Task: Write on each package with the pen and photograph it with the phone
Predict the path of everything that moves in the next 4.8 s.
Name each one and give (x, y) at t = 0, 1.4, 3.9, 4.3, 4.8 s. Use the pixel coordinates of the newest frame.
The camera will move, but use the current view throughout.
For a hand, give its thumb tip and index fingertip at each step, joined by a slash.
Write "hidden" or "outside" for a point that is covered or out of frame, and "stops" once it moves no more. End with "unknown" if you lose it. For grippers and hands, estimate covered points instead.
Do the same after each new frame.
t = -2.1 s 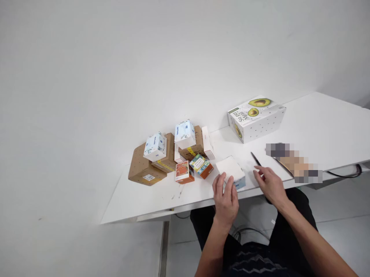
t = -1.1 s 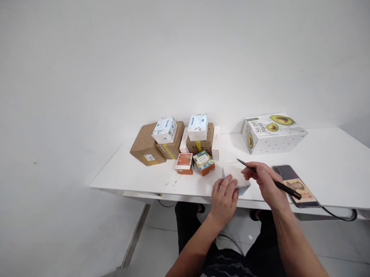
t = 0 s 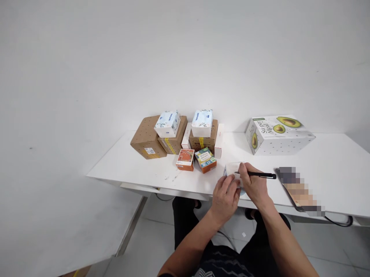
smartphone with picture case: (297, 189) (297, 189) (260, 199) (258, 198) (300, 186)
right hand: (240, 164)/(242, 177) (265, 181)/(261, 171) (269, 187)/(255, 187) (267, 188)/(249, 181) (291, 190)/(301, 181)

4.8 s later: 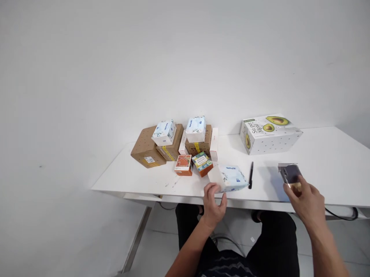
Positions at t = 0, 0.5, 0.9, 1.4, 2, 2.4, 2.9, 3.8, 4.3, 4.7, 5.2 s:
black pen: (251, 175) (251, 175) (251, 175) (251, 175) (311, 151) (284, 158) (295, 187) (302, 192) (291, 193) (291, 197) (295, 197)
smartphone with picture case: (294, 181) (292, 183) (299, 187) stops
white and blue floral box: (230, 178) (227, 182) (194, 167) (181, 157) stops
large white avocado box: (270, 134) (270, 134) (270, 134) (270, 134) (270, 134) (253, 142) (252, 167) (250, 174) stops
left hand: (222, 195)/(219, 186) (224, 200)/(214, 180) (192, 183)/(184, 167) (193, 175)/(191, 169) (238, 159)/(237, 148) (242, 157)/(232, 145) (225, 180)/(223, 168) (214, 180)/(215, 170) (224, 190)/(220, 177) (218, 190)/(215, 180) (222, 184)/(217, 172)
right hand: (285, 185)/(295, 176) (279, 181)/(286, 175) (273, 183)/(274, 177) (248, 174)/(252, 166) (304, 152)/(304, 149) (284, 150)/(280, 155) (283, 185)/(282, 180) (297, 192)/(286, 186) (279, 191)/(281, 186) (281, 193)/(282, 194) (295, 190)/(284, 184)

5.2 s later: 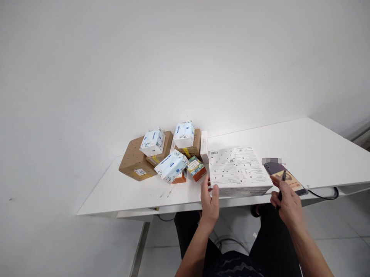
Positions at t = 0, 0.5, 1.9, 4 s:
black pen: (282, 187) hidden (241, 155) hidden
left hand: (214, 185)/(208, 175) (219, 189)/(217, 180) (235, 173)/(235, 168) (231, 175)/(233, 174)

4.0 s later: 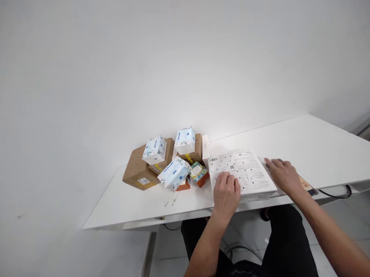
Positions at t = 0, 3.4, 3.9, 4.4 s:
smartphone with picture case: (301, 182) (293, 168) (286, 178) (289, 180)
large white avocado box: (241, 175) (240, 176) (241, 176) (254, 143)
left hand: (235, 179)/(237, 179) (237, 187)/(235, 178) (214, 190)/(210, 180) (232, 163)/(231, 157)
right hand: (271, 171)/(270, 161) (287, 171)/(293, 164) (280, 183)/(278, 177) (277, 158)/(278, 145)

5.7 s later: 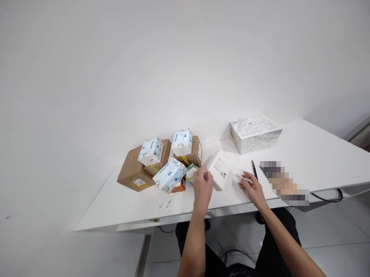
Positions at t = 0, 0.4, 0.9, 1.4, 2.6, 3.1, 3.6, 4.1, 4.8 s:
black pen: (255, 172) (255, 172) (255, 172) (255, 172) (255, 172) (255, 173) (254, 174) (255, 183) (263, 169)
flat white power bank box: (217, 170) (224, 194) (225, 192) (224, 192) (226, 195) (227, 194) (228, 191) (229, 187) (228, 181)
left hand: (207, 173)/(207, 168) (203, 194)/(201, 193) (216, 209)/(207, 196) (218, 211)/(213, 197) (207, 193)/(202, 187) (208, 197)/(203, 191) (224, 205)/(217, 195) (219, 204)/(211, 190) (214, 189)/(207, 179)
right hand: (243, 178)/(243, 173) (244, 190)/(245, 183) (243, 193)/(243, 184) (244, 196)/(241, 188) (242, 187)/(246, 185) (252, 177)/(253, 169) (257, 175)/(252, 171) (257, 182)/(258, 183) (257, 174)/(262, 167)

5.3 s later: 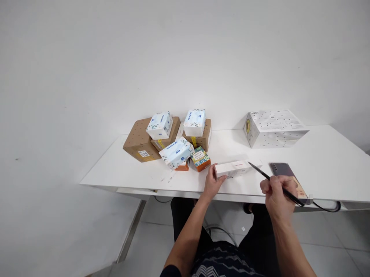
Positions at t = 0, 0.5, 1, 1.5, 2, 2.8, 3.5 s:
black pen: (276, 185) (255, 185) (243, 182) (241, 182) (239, 181) (262, 175) (258, 173)
flat white power bank box: (236, 168) (238, 178) (238, 177) (238, 177) (238, 177) (235, 174) (235, 175)
left hand: (226, 175)/(217, 164) (223, 177)/(215, 163) (220, 176)/(216, 163) stops
right hand: (272, 176)/(275, 180) (241, 173)/(243, 175) (229, 172)/(229, 174) (228, 172)/(227, 175) (227, 172)/(226, 174) (266, 174)/(259, 164) (273, 176)/(286, 174)

